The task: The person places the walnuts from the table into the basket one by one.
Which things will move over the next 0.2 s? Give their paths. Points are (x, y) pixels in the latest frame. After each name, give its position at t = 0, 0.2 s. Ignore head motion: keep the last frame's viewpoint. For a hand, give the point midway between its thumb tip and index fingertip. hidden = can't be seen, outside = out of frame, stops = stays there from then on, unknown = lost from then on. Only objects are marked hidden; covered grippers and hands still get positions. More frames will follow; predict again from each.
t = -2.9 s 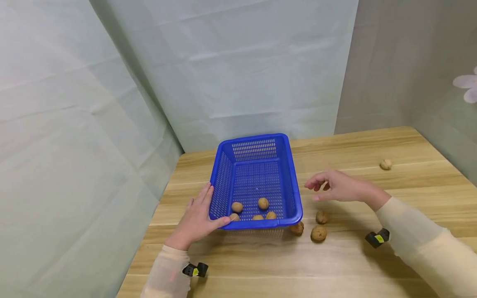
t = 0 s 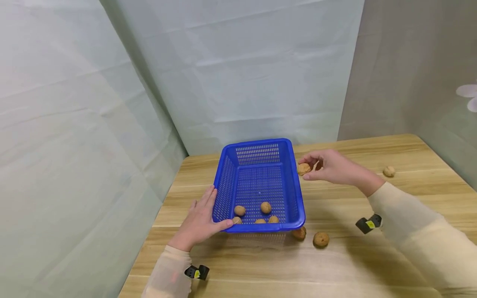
light brown walnut: (303, 169) (289, 165)
right hand: (293, 171) (279, 169)

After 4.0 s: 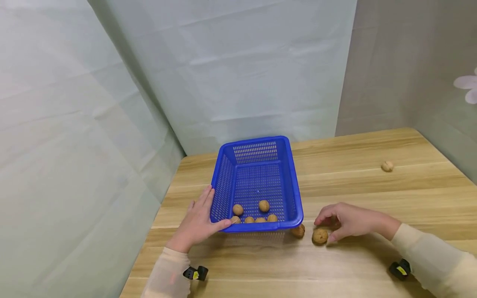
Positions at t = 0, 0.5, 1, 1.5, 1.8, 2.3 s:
large brown walnut: (320, 236) (320, 236) (322, 232) (327, 208) (322, 193) (287, 172)
right hand: (315, 234) (311, 238) (316, 236) (319, 212) (313, 197) (277, 177)

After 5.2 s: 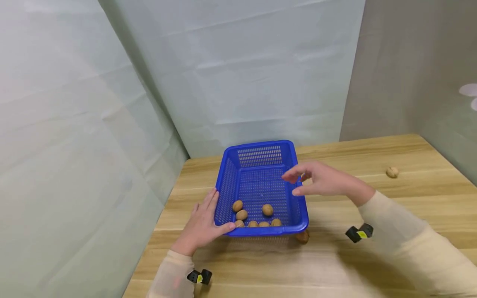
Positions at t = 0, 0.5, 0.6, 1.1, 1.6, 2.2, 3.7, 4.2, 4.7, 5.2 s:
dark brown walnut: (303, 236) (303, 236) (303, 236) (303, 235) (297, 245) (296, 243) (298, 240) (333, 215) (329, 215) (321, 187)
right hand: (279, 187) (313, 222) (310, 228) (298, 239) (301, 237) (282, 237) (293, 243) (326, 218) (318, 217) (309, 188)

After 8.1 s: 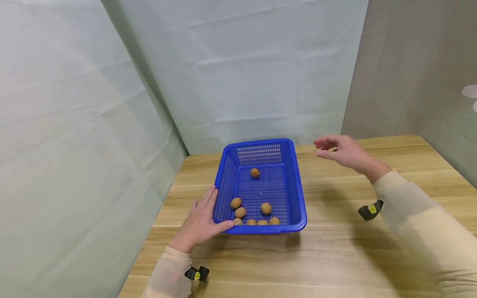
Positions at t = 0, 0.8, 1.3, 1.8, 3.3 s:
pale tan walnut: hidden (391, 172) (393, 171) (392, 171) (266, 155)
right hand: (307, 148) (390, 167) (383, 169) (381, 170) (256, 156)

